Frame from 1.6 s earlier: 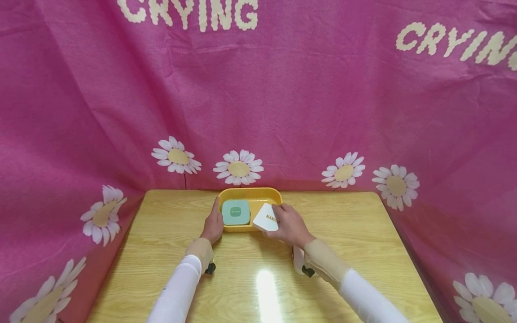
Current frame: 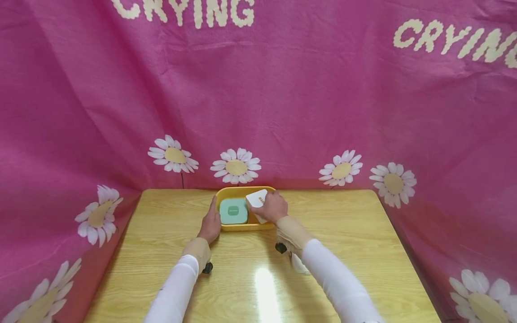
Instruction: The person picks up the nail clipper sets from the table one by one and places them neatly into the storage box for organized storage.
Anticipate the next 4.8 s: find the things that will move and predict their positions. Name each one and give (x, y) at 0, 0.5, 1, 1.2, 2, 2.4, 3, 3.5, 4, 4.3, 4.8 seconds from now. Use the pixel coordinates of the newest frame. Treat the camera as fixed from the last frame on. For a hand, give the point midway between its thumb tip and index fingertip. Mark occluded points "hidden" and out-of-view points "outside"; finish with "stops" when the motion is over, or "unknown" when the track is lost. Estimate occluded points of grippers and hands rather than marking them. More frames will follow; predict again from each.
right hand: (261, 203) (260, 201) (258, 200) (260, 200) (261, 201) (261, 200) (261, 202) (261, 202) (268, 199) (280, 205) (297, 229)

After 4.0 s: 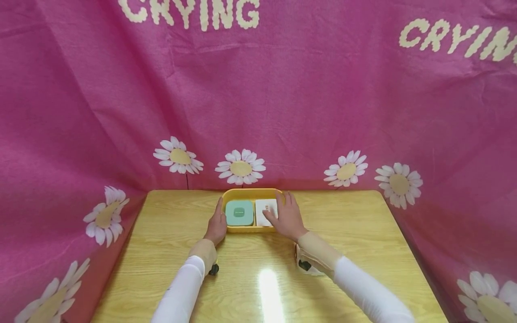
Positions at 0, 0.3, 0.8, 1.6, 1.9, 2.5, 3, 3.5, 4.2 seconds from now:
right hand: (273, 199) (285, 205) (302, 230) (302, 250) (308, 253) (309, 253) (308, 253) (308, 252) (311, 247)

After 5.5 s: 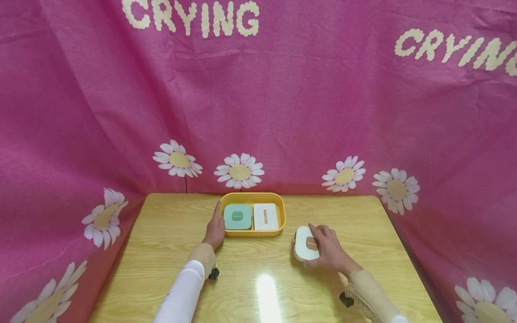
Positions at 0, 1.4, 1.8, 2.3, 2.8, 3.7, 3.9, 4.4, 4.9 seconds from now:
rounded white nail clipper case with brown label: (311, 244) (288, 224) (281, 220) (272, 218) (265, 215) (247, 211) (242, 212) (239, 213) hidden
right hand: (307, 240) (286, 222) (281, 220) (272, 219) (265, 216) (246, 212) (243, 212) (240, 213) unknown

